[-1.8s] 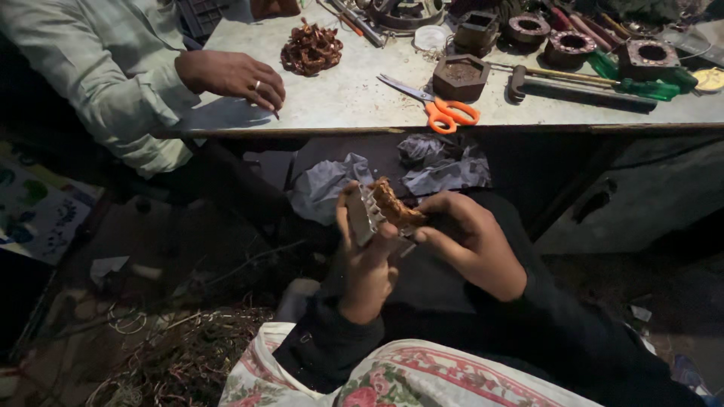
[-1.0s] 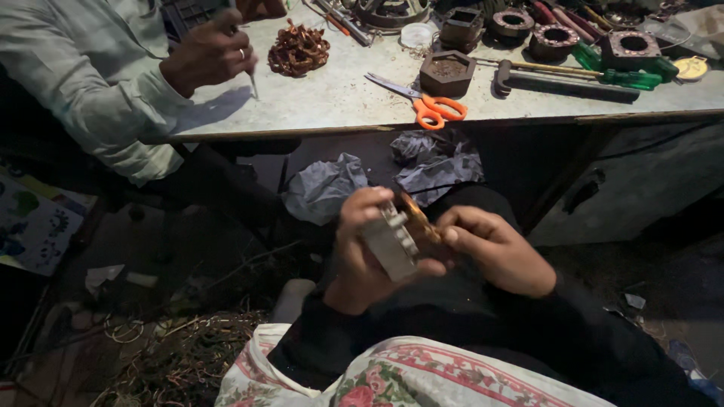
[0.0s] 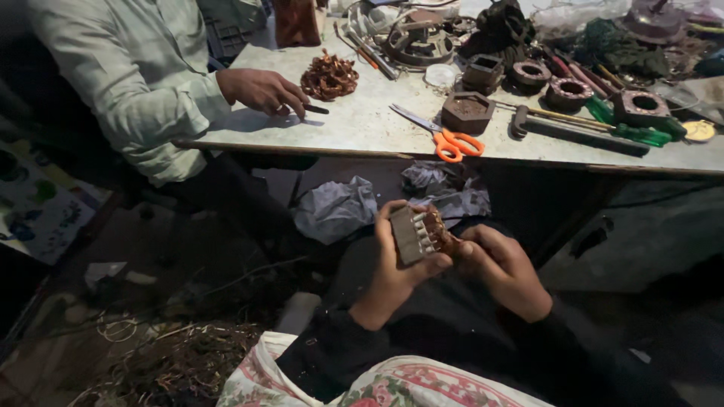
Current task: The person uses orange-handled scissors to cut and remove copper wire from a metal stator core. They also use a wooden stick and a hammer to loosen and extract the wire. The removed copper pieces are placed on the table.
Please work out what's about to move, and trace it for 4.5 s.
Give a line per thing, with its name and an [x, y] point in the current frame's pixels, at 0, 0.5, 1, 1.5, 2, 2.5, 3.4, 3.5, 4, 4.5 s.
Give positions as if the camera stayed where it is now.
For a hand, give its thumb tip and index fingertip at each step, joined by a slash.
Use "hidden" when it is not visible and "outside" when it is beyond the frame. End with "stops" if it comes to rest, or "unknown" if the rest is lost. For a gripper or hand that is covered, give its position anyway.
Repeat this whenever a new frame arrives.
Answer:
orange-handled scissors: [440, 133] [440, 133] [440, 133] [440, 133] [440, 133] [440, 133] [440, 133] [440, 133] [434, 134] [441, 156]
curved copper winding piece: [450, 243] [464, 269] [461, 278] [461, 253] [448, 251] [408, 185] [347, 104] stops
left hand: [446, 262]/[405, 202] [453, 283]/[413, 198] [445, 267]/[424, 210] [470, 316]/[446, 228] [406, 265]/[356, 183] [317, 215]/[332, 177] [396, 250]/[344, 192] [393, 253]/[339, 192] [304, 243]/[323, 186] [298, 206]/[353, 193]
right hand: [464, 246]/[458, 248] [487, 261]/[469, 253] [472, 275]/[472, 245] [478, 249]/[462, 262] [467, 244]/[468, 269] [416, 158]/[420, 182] [400, 226]/[399, 222] [400, 230]/[400, 222] [450, 155]/[453, 139] [450, 183]/[462, 161]

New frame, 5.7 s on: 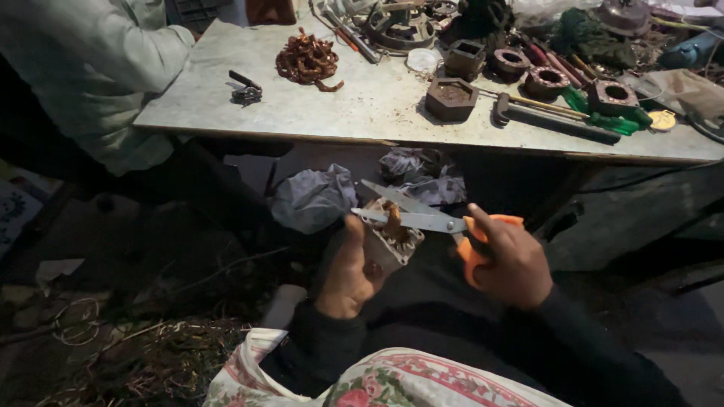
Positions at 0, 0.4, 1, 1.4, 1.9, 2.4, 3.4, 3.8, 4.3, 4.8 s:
orange-handled scissors: [455, 226] [447, 239] [457, 254] [470, 266] [427, 191] [392, 94] [460, 231] [471, 239] [499, 251] [489, 273]
bent copper winding piece: [393, 217] [397, 206] [418, 212] [415, 208] [389, 117] [332, 85] [344, 90] stops
small copper winding loop: hidden hidden hidden hidden hidden hidden [356, 214] [369, 205] [391, 199] [409, 190]
left hand: [347, 220]/[389, 204] [402, 240]/[386, 194] [398, 256]/[367, 183] [386, 261]/[406, 203] [364, 215]/[374, 188] [325, 201]/[336, 179] [295, 223]/[360, 187] [304, 221]/[362, 195] [334, 204]/[403, 187] [350, 203]/[418, 179]
right hand: [477, 252]/[473, 203] [452, 282]/[446, 235] [479, 303]/[456, 270] [504, 321]/[472, 288] [446, 212]/[433, 220] [391, 106]/[406, 80] [499, 263]/[487, 207] [507, 275]/[496, 218] [533, 294]/[534, 233] [501, 310]/[514, 264]

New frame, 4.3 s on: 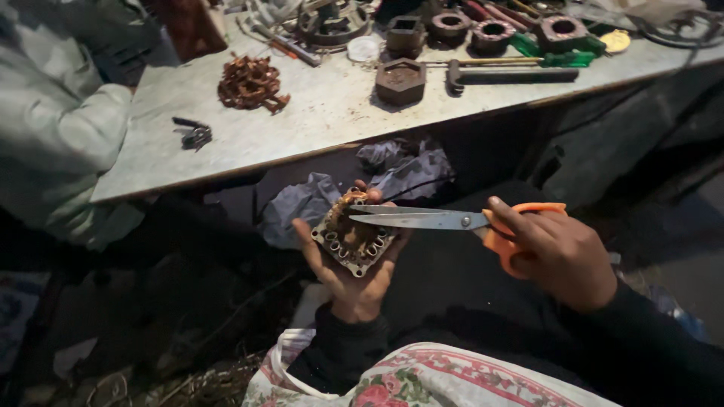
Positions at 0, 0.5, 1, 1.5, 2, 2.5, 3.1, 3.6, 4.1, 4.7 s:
orange-handled scissors: [469, 222] [466, 246] [454, 270] [512, 213] [494, 236] [506, 251] [510, 241] [526, 221] [484, 233] [442, 247]
small copper winding loop: [350, 201] [364, 188] [372, 181] [381, 172] [408, 202] [441, 238] [443, 248] [392, 183] [374, 204] [377, 256]
left hand: [294, 223]/[358, 186] [310, 217]/[370, 175] [322, 204]/[376, 170] [333, 189]/[387, 171] [337, 205]/[398, 168] [368, 225]/[447, 196] [362, 230]/[441, 193] [318, 202]/[394, 173] [299, 255]/[357, 180] [378, 352]/[324, 234]
right hand: [514, 253]/[495, 196] [488, 277]/[488, 231] [472, 323]/[454, 281] [518, 279]/[487, 227] [500, 279]/[512, 212] [511, 292]/[520, 220] [503, 305]/[508, 232] [533, 248]/[553, 197] [492, 264]/[500, 215] [454, 291]/[444, 217]

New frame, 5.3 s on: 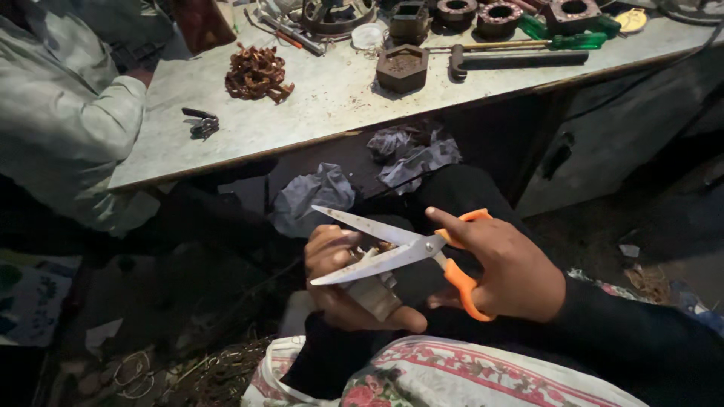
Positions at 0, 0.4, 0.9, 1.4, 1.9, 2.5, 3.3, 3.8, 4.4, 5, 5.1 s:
orange-handled scissors: [431, 246] [427, 253] [418, 262] [430, 252] [447, 260] [469, 268] [467, 245] [449, 240] [434, 247] [427, 257] [423, 256]
left hand: [429, 328]/[348, 254] [407, 326]/[322, 243] [386, 323]/[315, 235] [416, 325]/[337, 249] [453, 319]/[371, 248] [441, 308]/[383, 219] [418, 314]/[364, 220] [417, 320]/[320, 241] [405, 318]/[299, 239] [387, 309]/[290, 221] [384, 307]/[288, 222]
right hand: [439, 298]/[431, 208] [443, 281]/[430, 225] [444, 322]/[416, 278] [436, 333]/[432, 227] [446, 316]/[446, 234] [462, 326]/[464, 284] [458, 298]/[473, 218] [450, 291]/[451, 199] [441, 288]/[436, 217] [440, 315]/[424, 251] [443, 318]/[416, 261]

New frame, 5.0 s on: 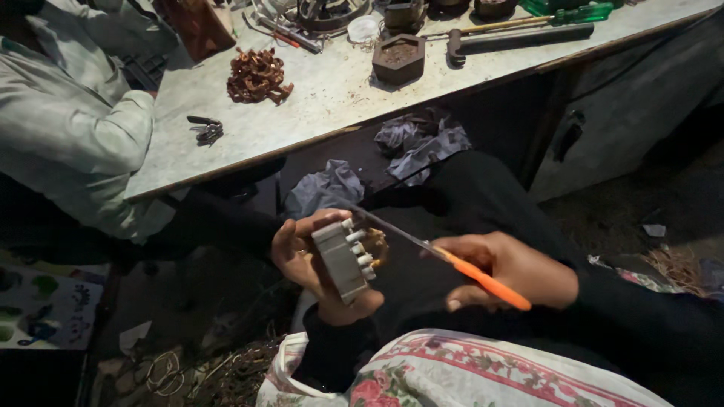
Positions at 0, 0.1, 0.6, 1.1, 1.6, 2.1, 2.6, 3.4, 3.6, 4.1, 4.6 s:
orange-handled scissors: [430, 248] [425, 246] [438, 236] [438, 236] [439, 231] [443, 228] [461, 201] [473, 194] [471, 201] [489, 211] [496, 218]
small copper winding loop: [377, 243] [379, 243] [390, 239] [396, 247] [400, 253] [403, 258] [330, 214] [369, 188] [387, 195] [411, 180] [428, 169]
left hand: [386, 303]/[285, 224] [383, 301]/[283, 225] [389, 312]/[294, 219] [390, 315]/[300, 204] [390, 307]/[303, 203] [327, 240]/[325, 198] [258, 254]/[322, 176] [312, 222]/[370, 188] [362, 222]/[394, 203] [430, 227]/[414, 185] [420, 229]/[430, 191]
right hand: [445, 305]/[426, 242] [447, 307]/[419, 252] [446, 306]/[436, 209] [456, 271]/[429, 195] [452, 292]/[435, 200] [447, 284]/[437, 205] [475, 227]/[476, 180] [495, 212]/[498, 171] [495, 219]/[492, 178] [503, 252]/[494, 208] [514, 274]/[492, 229]

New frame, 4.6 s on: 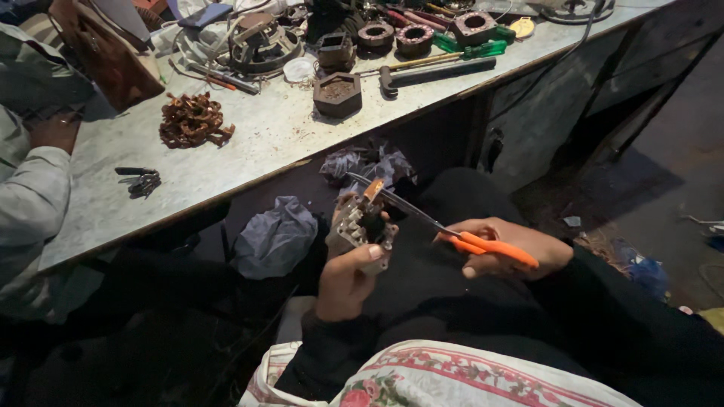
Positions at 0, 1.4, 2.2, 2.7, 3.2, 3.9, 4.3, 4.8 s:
orange-handled scissors: [439, 228] [313, 124] [382, 211] [386, 206] [433, 208] [438, 218] [435, 219] [427, 219]
small copper winding loop: [373, 190] hidden [254, 88] stops
left hand: [373, 249]/[376, 213] [251, 266]/[251, 233] [272, 275]/[272, 236] [361, 243]/[352, 228] [372, 225]/[371, 195] [371, 215]/[380, 185] [369, 214]/[381, 178] [361, 213]/[378, 176]
right hand: [463, 277]/[437, 239] [329, 161]/[328, 122] [424, 239]/[395, 187] [415, 236]/[400, 185] [454, 237]/[441, 203] [454, 256]/[442, 216] [445, 256]/[438, 219] [434, 267]/[430, 226]

